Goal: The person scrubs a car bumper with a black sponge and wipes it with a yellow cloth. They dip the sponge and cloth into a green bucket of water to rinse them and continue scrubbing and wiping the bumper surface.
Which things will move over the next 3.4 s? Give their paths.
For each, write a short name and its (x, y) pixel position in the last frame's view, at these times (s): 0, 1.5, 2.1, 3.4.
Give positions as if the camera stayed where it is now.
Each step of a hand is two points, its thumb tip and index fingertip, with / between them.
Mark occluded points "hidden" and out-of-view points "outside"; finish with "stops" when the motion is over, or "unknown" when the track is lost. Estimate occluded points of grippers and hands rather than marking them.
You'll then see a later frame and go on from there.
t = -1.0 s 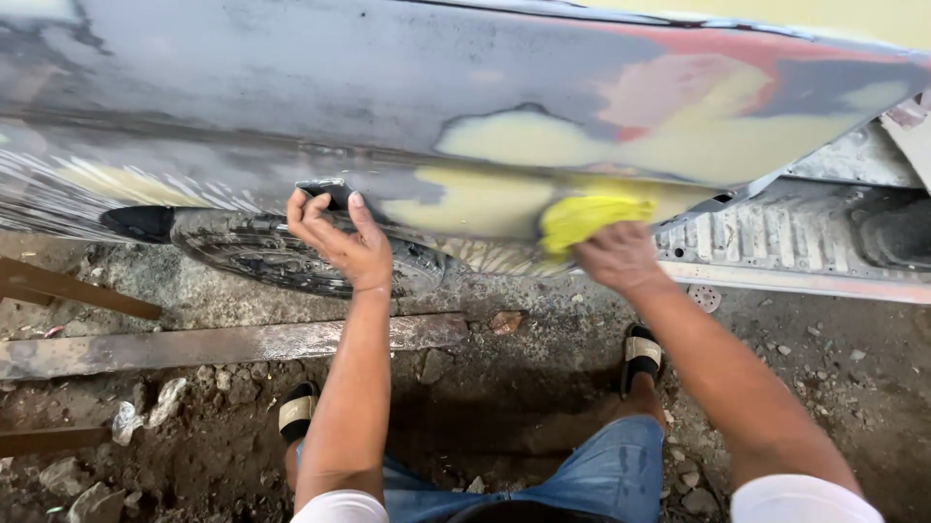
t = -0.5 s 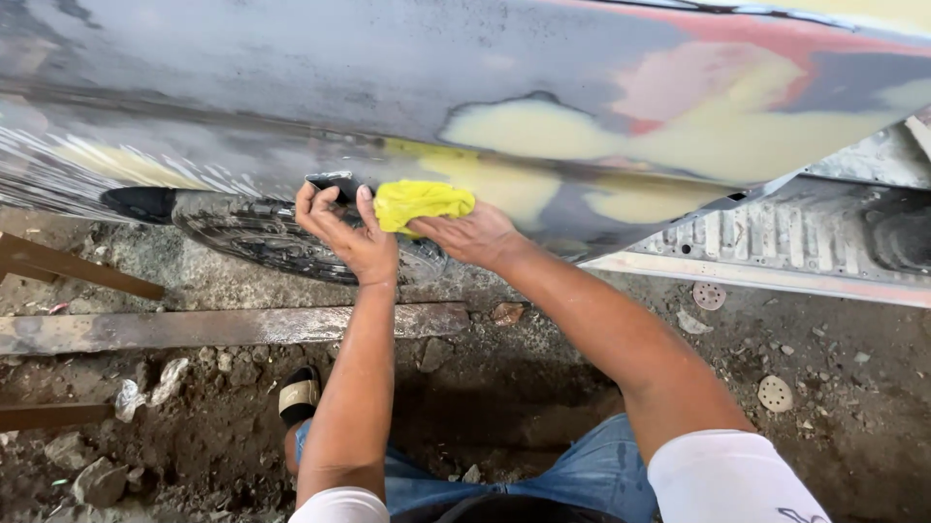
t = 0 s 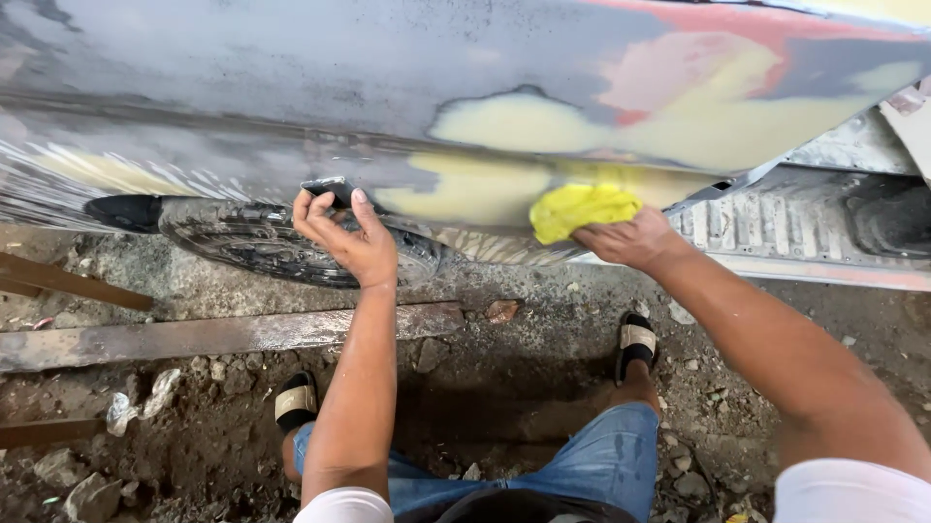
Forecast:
yellow cloth: (582, 209) (522, 300) (473, 312) (453, 234)
black sanding sponge: (329, 193) (488, 266) (482, 270) (571, 243)
left hand: (354, 193)/(332, 193) (479, 266)/(478, 265) (476, 305)/(479, 289) (465, 244)/(446, 239)
right hand: (573, 239)/(550, 219) (513, 266)/(525, 248) (486, 278)/(499, 261) (595, 242)/(584, 247)

